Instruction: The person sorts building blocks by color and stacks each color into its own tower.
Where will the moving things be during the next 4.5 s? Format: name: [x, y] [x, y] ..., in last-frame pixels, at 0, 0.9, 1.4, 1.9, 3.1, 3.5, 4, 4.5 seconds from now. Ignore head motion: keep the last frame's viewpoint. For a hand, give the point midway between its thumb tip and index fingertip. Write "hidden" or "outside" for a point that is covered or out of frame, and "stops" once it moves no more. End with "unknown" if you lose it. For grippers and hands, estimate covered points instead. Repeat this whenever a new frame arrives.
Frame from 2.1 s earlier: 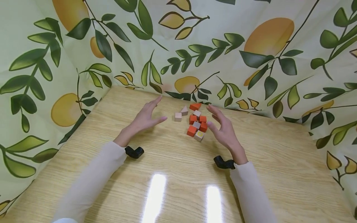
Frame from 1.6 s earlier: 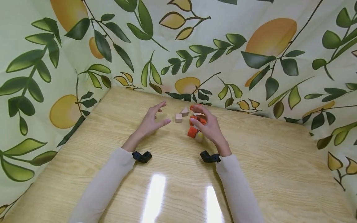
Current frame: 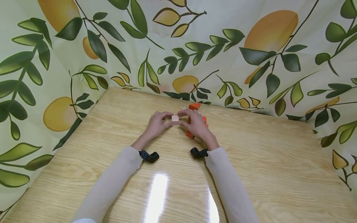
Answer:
plain wooden cube: [175, 120] [175, 121] [170, 126] [163, 137] [163, 141] stops
left hand: [174, 119] [175, 122] [169, 126] [162, 137] [162, 142] stops
right hand: [180, 119] [178, 121] [174, 126] [167, 138] [166, 143] [168, 141] [177, 137] [191, 129]

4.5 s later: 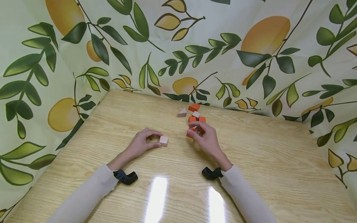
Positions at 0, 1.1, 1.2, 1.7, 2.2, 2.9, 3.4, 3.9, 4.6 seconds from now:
plain wooden cube: [195, 126] [195, 126] [195, 126] [196, 126] [195, 126] [195, 125] [189, 129] [179, 138] [173, 143]
right hand: [191, 129] [199, 126] [199, 127] [198, 127] [197, 126] [199, 125] [192, 129] [181, 138] [175, 143]

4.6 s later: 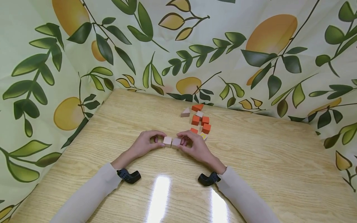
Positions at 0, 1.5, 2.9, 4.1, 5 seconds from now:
right hand: [179, 143] [178, 145] [208, 136] stops

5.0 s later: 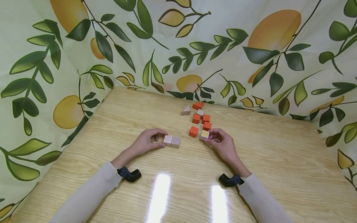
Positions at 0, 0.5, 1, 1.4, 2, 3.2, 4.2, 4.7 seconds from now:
wooden cube with yellow face: [205, 135] [200, 135] [190, 134] [180, 133] [170, 136] stops
right hand: [209, 137] [205, 136] [195, 136] [184, 135] [174, 137] stops

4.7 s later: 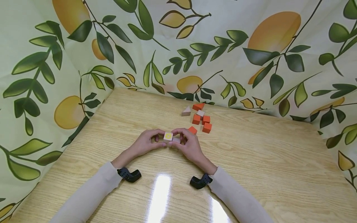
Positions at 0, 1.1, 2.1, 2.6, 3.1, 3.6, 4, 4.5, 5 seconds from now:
plain wooden cube: [200, 114] [200, 114] [200, 114] [200, 114] [198, 115] [199, 115] [199, 114] [200, 114] [192, 120]
right hand: [172, 139] [196, 111] [207, 110] [204, 114] [202, 115] [202, 115] [203, 113] [203, 112] [195, 121]

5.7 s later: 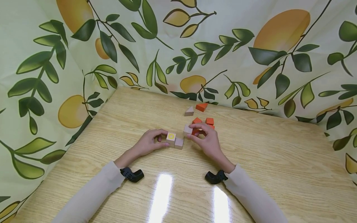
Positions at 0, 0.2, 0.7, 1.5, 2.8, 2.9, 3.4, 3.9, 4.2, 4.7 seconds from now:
plain wooden cube: [188, 131] [185, 134] [180, 139] stops
right hand: [190, 133] [188, 135] [184, 140] [182, 141] [182, 141] [182, 141] [182, 141] [182, 141] [182, 142] [184, 137]

